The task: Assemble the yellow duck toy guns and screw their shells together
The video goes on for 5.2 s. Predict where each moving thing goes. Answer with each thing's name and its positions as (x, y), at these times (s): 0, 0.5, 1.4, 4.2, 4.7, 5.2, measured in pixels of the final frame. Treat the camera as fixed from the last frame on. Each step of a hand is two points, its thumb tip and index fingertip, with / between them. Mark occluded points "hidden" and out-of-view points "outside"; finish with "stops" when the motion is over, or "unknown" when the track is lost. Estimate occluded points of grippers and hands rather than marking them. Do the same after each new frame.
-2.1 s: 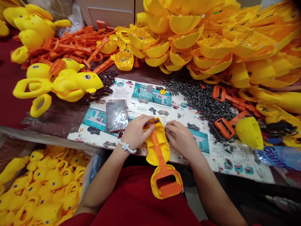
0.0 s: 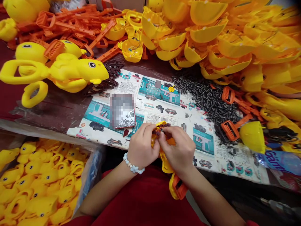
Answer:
yellow duck shell with orange trigger: (168, 164) (167, 162) (166, 144) (163, 132) (168, 131) (173, 135)
yellow duck cover shell: hidden hidden hidden hidden (180, 146) (190, 148)
left hand: (155, 136)/(158, 128) (156, 136)/(159, 128) (148, 147)/(144, 130) (139, 151)/(135, 130) (142, 150)/(142, 137) (148, 165)/(162, 152)
right hand: (163, 132)/(162, 132) (164, 135)/(163, 133) (149, 107)/(147, 103) unknown

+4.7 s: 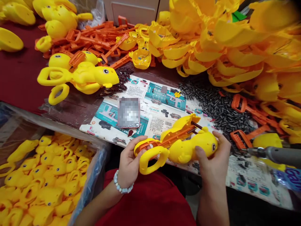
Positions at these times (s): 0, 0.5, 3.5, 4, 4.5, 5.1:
yellow duck shell with orange trigger: (170, 134) (174, 137) hidden hidden (179, 152) (178, 146)
yellow duck cover shell: (183, 151) (194, 154) hidden hidden (163, 151) (160, 150)
left hand: (144, 149)/(146, 138) (148, 162)/(162, 152) unknown
right hand: (199, 143)/(213, 132) (202, 148)/(220, 135) unknown

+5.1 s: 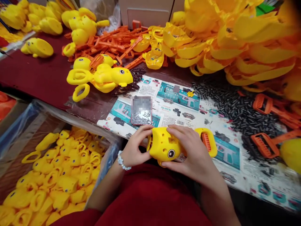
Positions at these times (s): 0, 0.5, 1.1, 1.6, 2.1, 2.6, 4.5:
yellow duck shell with orange trigger: (193, 143) (193, 141) (191, 140) (192, 144) (172, 139) (171, 138) (153, 136)
yellow duck cover shell: (173, 146) (171, 145) (170, 145) (169, 147) (171, 153) (170, 151) (146, 112)
left hand: (154, 151)/(157, 135) (154, 152)/(157, 132) (156, 159)/(153, 128) (159, 161)/(154, 125) (172, 165)/(161, 128) (170, 156)/(162, 131) (132, 125)/(149, 123)
right hand: (162, 161)/(167, 132) (159, 160)/(163, 132) (158, 161)/(162, 133) (159, 159)/(163, 135) (177, 142)/(173, 135) (178, 140)/(174, 135) (163, 149)/(163, 155)

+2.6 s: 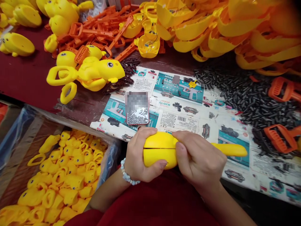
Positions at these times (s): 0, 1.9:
yellow duck shell with orange trigger: (169, 141) (149, 139)
yellow duck cover shell: (168, 157) (140, 111)
left hand: (168, 165)/(159, 134) (124, 129)/(144, 123)
right hand: (178, 143)/(173, 137) (159, 160)/(161, 161)

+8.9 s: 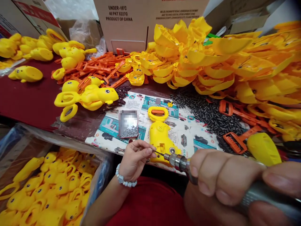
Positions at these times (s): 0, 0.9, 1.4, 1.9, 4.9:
yellow duck cover shell: (160, 137) (161, 133) (164, 133) (164, 143) (164, 143)
gray electric screwdriver: (226, 183) (246, 138) (235, 139) (250, 173) hidden
left hand: (156, 151)/(148, 149) (180, 171)/(173, 143) (185, 166)/(177, 145) (129, 131)/(132, 131) (154, 147)/(154, 149)

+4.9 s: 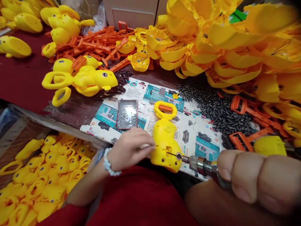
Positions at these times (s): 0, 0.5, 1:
left hand: (152, 143)/(153, 145) (162, 156)/(162, 158) (185, 188)/(184, 164)

